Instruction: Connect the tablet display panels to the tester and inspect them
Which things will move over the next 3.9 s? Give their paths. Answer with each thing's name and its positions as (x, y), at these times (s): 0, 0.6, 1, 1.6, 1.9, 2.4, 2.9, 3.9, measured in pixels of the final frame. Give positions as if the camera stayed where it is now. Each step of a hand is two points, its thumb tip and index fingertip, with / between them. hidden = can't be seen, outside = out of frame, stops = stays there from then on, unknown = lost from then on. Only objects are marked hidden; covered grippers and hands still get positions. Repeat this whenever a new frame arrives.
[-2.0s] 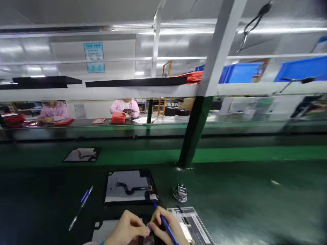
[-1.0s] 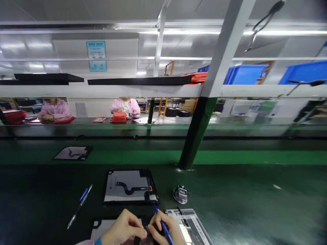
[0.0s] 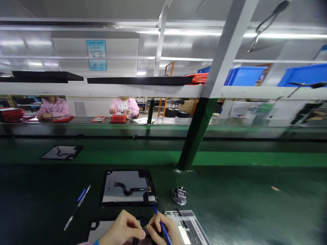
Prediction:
left hand: (144, 237)/(139, 233) (143, 237)/(137, 230) (144, 237)/(137, 229) (142, 237)/(136, 227) stops

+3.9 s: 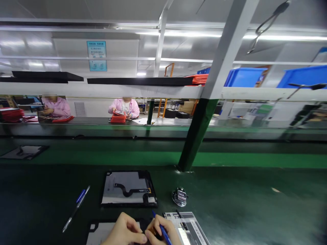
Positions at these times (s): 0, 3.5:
tablet display panel: (118, 234) (118, 208)
blue pen: (162, 229) (159, 212)
left hand: (146, 240)/(134, 228) (90, 187)/(90, 179)
right hand: (146, 232)/(161, 235) (143, 196)/(152, 201)

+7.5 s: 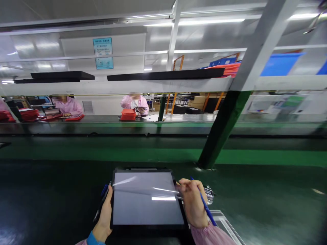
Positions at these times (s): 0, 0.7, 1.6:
tablet display panel: (147, 199) (140, 195) (139, 191)
blue pen: (203, 201) (168, 212) (189, 202)
clear protective film: (149, 187) (141, 194) hidden
right hand: (191, 181)/(191, 187) (163, 199)/(158, 206) (171, 194)/(178, 192)

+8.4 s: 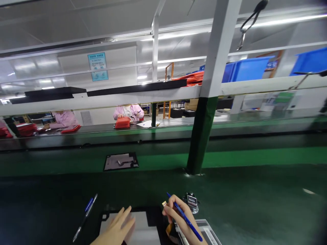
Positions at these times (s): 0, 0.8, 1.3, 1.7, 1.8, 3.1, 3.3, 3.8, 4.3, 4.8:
tablet display panel: (132, 229) (127, 231) (128, 232) (128, 232) (128, 232) hidden hidden hidden hidden (127, 201)
blue pen: (184, 217) (164, 224) (164, 229) (165, 230) (165, 230) (160, 226) (160, 226) outside (204, 244) (205, 244)
orange tester ribbon cable: (169, 228) (147, 224) (151, 230) (152, 231) (152, 231) hidden hidden (158, 228) stops
left hand: outside/(135, 218) (136, 213)/(135, 212) (145, 228)/(141, 232) (146, 230)/(142, 233) (146, 231)/(142, 234) unknown
right hand: (163, 203)/(172, 211) (146, 221)/(153, 222) (147, 231)/(153, 228) (147, 232)/(154, 227) (146, 232)/(154, 227) (142, 234)/(156, 227) (141, 230)/(155, 224) (199, 226)/(202, 234) (193, 225)/(186, 221) (189, 225)/(188, 225)

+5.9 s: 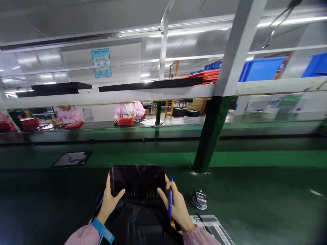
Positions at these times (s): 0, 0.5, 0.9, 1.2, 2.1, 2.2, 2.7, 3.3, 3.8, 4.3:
tablet display panel: (138, 182) (140, 186) (141, 201) (141, 203) (146, 193) (145, 193) (134, 187) (146, 199) (147, 200) (149, 202)
blue pen: (171, 198) (179, 200) (187, 203) (189, 203) (192, 199) (190, 199) (183, 203) (195, 205) (193, 203) (195, 201)
clear protective film: hidden hidden hidden hidden (145, 201) (144, 200) (134, 191) (152, 200) (149, 200) (155, 169)
left hand: (122, 186)/(110, 171) (121, 189)/(109, 171) (108, 183)/(108, 179) (109, 186)/(109, 186) (121, 197)/(125, 194) (121, 198)/(121, 192) (118, 196)/(113, 187) (124, 203)/(120, 192) (116, 190)/(125, 191) (118, 193)/(126, 195)

